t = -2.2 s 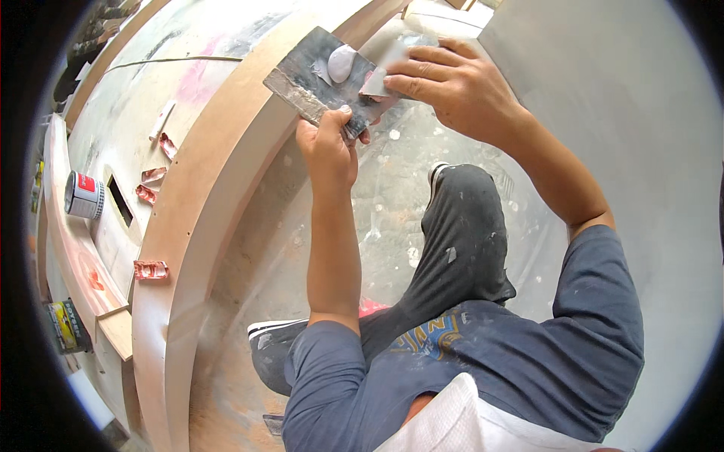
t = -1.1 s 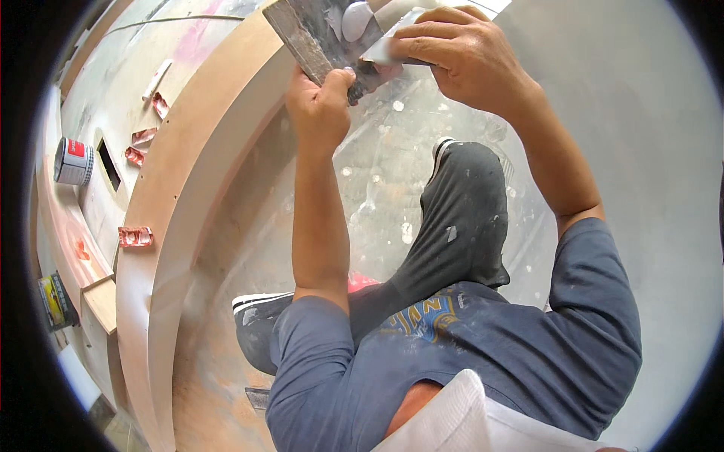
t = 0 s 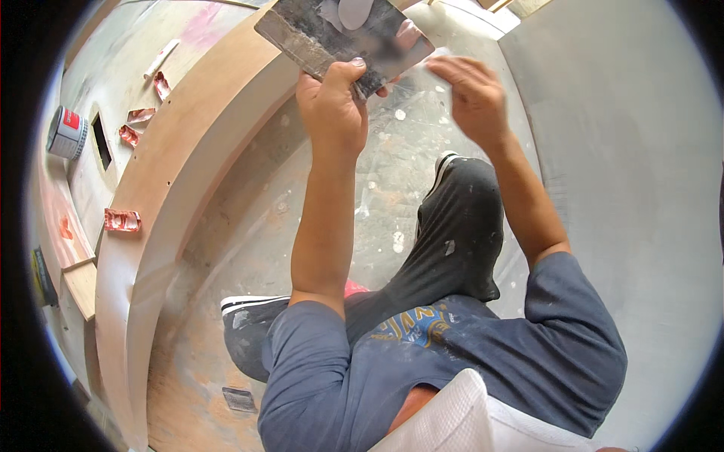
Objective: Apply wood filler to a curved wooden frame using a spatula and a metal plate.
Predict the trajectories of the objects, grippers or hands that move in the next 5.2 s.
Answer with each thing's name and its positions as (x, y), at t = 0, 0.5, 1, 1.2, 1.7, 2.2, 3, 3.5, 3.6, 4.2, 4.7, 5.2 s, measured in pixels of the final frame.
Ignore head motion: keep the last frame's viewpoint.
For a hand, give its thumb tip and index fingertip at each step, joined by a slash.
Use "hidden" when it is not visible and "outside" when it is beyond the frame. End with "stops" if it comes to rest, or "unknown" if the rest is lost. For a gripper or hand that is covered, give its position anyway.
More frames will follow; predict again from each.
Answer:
wide metal plate with filler: (345, 34) (340, 33) (328, 27) (333, 8) (289, 16) (261, 24) outside outside outside (276, 2) outside outside
small metal spatula: (441, 59) (452, 30) outside outside outside (367, 12) outside outside outside outside outside outside
left hand: (354, 63)/(349, 42) (360, 59)/(350, 42) (340, 50)/(339, 50) (347, 32)/(353, 35) (311, 36)/(302, 25) (285, 44)/(267, 35) outside outside outside (279, 12)/(278, 10) outside outside
right hand: (459, 72)/(439, 61) (478, 45)/(448, 39) (455, 20)/(422, 17) (449, 7)/outside (437, 14)/(401, 4) (397, 18)/(369, 17) outside outside outside outside outside outside

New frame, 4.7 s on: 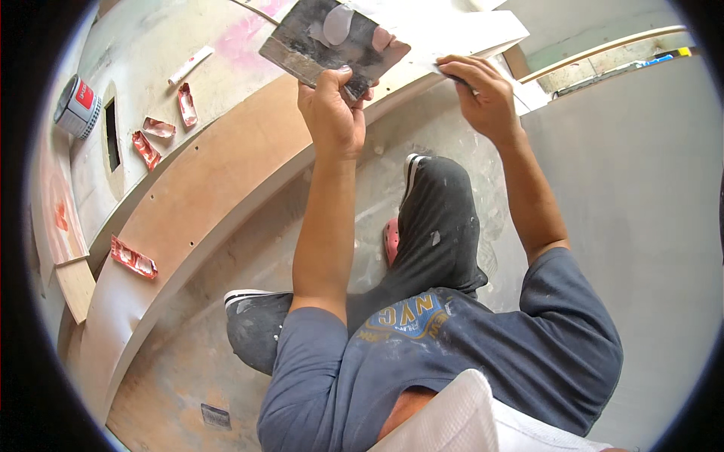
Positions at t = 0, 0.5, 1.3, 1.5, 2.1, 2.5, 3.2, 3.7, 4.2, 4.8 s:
wide metal plate with filler: (334, 44) (329, 48) (269, 85) (275, 82) (257, 87) (255, 87) (285, 93) (306, 98) (267, 89) (270, 85)
small metal spatula: (450, 72) (421, 63) (411, 98) (409, 76) (397, 80) (405, 87) (384, 112) (369, 91) (424, 69) (422, 86)
left hand: (346, 71)/(335, 56) (346, 68)/(332, 50) (285, 85)/(276, 78) (289, 84)/(280, 76) (267, 100)/(261, 91) (264, 96)/(259, 88) (288, 80)/(287, 70) (289, 80)/(286, 70) (279, 88)/(276, 83) (284, 82)/(282, 76)
right hand: (462, 75)/(451, 65) (451, 67)/(430, 64) (430, 95)/(408, 91) (431, 76)/(414, 73) (422, 76)/(407, 82) (421, 84)/(404, 80) (402, 108)/(385, 103) (393, 80)/(375, 86) (427, 65)/(412, 65) (435, 90)/(418, 81)

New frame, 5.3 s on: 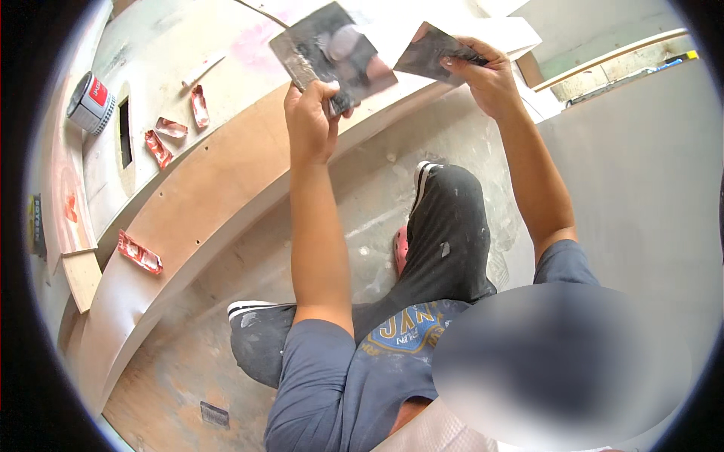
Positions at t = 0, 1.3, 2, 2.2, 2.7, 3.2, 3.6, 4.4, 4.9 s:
wide metal plate with filler: (333, 59) (294, 67) (280, 87) (280, 92) (268, 113) (272, 118) (274, 128) (277, 189) (286, 194)
small metal spatula: (436, 54) (443, 82) (415, 82) (407, 83) (372, 86) (387, 46) (386, 40) (367, 92) (373, 93)
left hand: (327, 84)/(324, 71) (302, 77)/(304, 71) (288, 93)/(291, 87) (285, 93)/(289, 87) (266, 124)/(264, 110) (286, 136)/(275, 123) (296, 151)/(271, 136) (280, 203)/(268, 186) (285, 206)/(275, 193)
right hand: (448, 60)/(445, 42) (455, 90)/(443, 75) (432, 62)/(424, 59) (423, 70)/(406, 73) (395, 74)/(377, 84) (418, 45)/(402, 43) (421, 32)/(406, 35) (386, 84)/(373, 95) (396, 91)/(382, 97)

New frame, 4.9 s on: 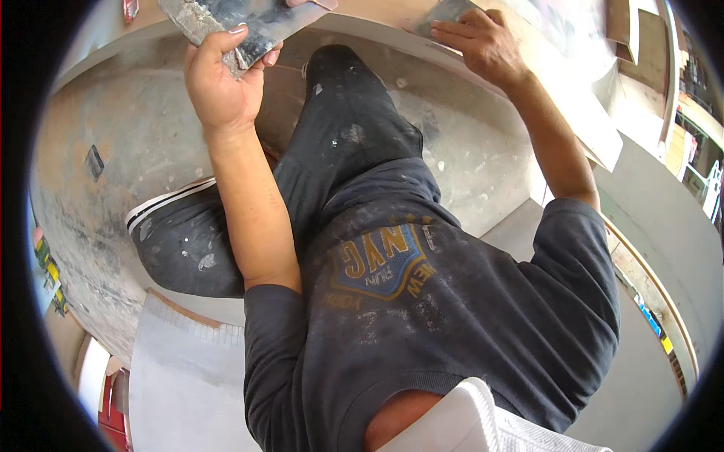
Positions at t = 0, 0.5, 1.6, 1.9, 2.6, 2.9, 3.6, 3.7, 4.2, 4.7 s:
wide metal plate with filler: (243, 20) (243, 18) (257, 6) (256, 7) (251, 13) (254, 8) outside (480, 6) (502, 50) (554, 68)
small metal spatula: (438, 19) (414, 30) (485, 47) (477, 54) (420, 20) (440, 16) (529, 81) (545, 91) (542, 127) (563, 164)
left hand: (230, 30)/(237, 12) (232, 26)/(239, 12) (245, 23)/outside (240, 19)/(247, 2) (238, 21)/(245, 8) (241, 22)/(246, 12) (428, 37)/(429, 18) (458, 49)/(464, 24) (476, 68)/(482, 60) (536, 89)/(540, 70)
right hand: (458, 40)/(440, 30) (444, 47)/(431, 39) (514, 59)/(494, 44) (492, 71)/(491, 66) (453, 18)/(427, 16) (470, 21)/(451, 11) (531, 113)/(540, 96) (540, 125)/(550, 112) (531, 152)/(547, 146) (554, 184)/(568, 177)

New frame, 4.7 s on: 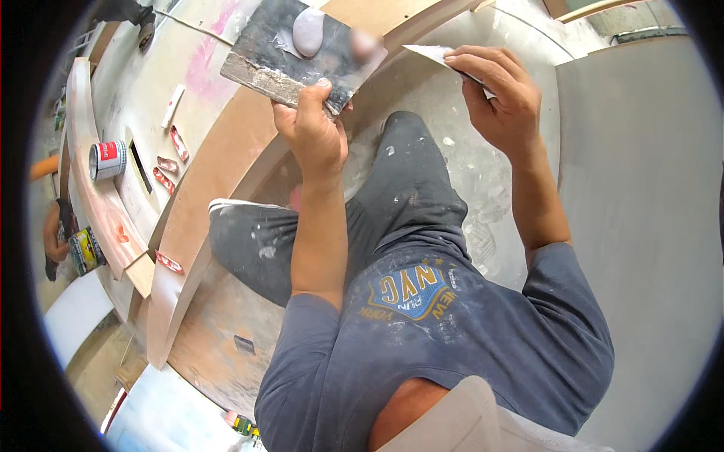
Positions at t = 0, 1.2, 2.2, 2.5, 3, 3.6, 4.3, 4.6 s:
wide metal plate with filler: (303, 54) (274, 45) (264, 67) (261, 67) (264, 64) (294, 45) (320, 39) (321, 41)
small metal spatula: (439, 58) (448, 16) (432, 15) (431, 19) (444, 7) (446, 41) (442, 47) (427, 54)
left hand: (319, 82)/(307, 67) (273, 61)/(275, 54) (265, 76)/(264, 69) (260, 80)/(260, 72) (262, 76)/(261, 69) (293, 62)/(299, 53) (334, 73)/(322, 46) (343, 68)/(334, 45)
right hand: (469, 75)/(453, 60) (465, 18)/(448, 11) (451, 8)/(443, 9) (448, 12)/(438, 15) (456, 6)/(446, 4) (456, 45)/(451, 33) (469, 70)/(457, 64) (453, 73)/(437, 70)

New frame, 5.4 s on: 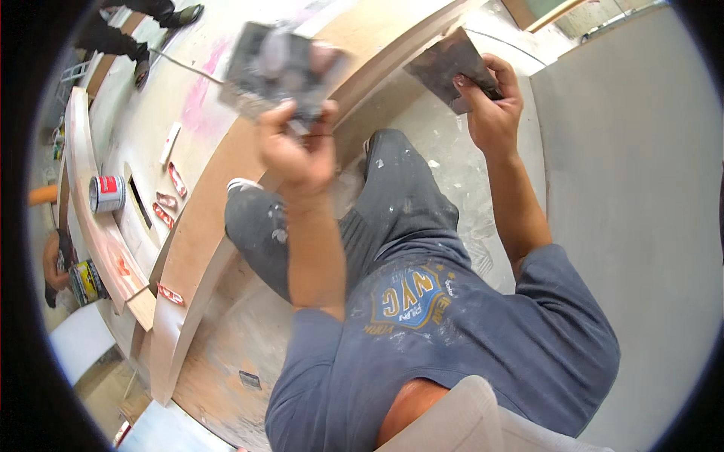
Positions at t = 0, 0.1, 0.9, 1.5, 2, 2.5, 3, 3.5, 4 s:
wide metal plate with filler: (283, 75) (245, 74) (244, 103) (231, 112) (221, 118) outside outside outside (314, 22)
small metal spatula: (448, 70) (465, 73) (472, 5) (468, 4) outside outside outside outside outside
left hand: (282, 104)/(279, 84) (242, 102)/(245, 81) (244, 117)/(247, 101) (233, 129)/(240, 110) (225, 133)/(226, 118) (313, 16)/(314, 14) outside outside (326, 22)/(314, 26)
right hand: (459, 80)/(472, 62) (478, 74)/(488, 59) (485, 4)/(474, 1) (481, 7)/(471, 7) outside outside outside outside outside

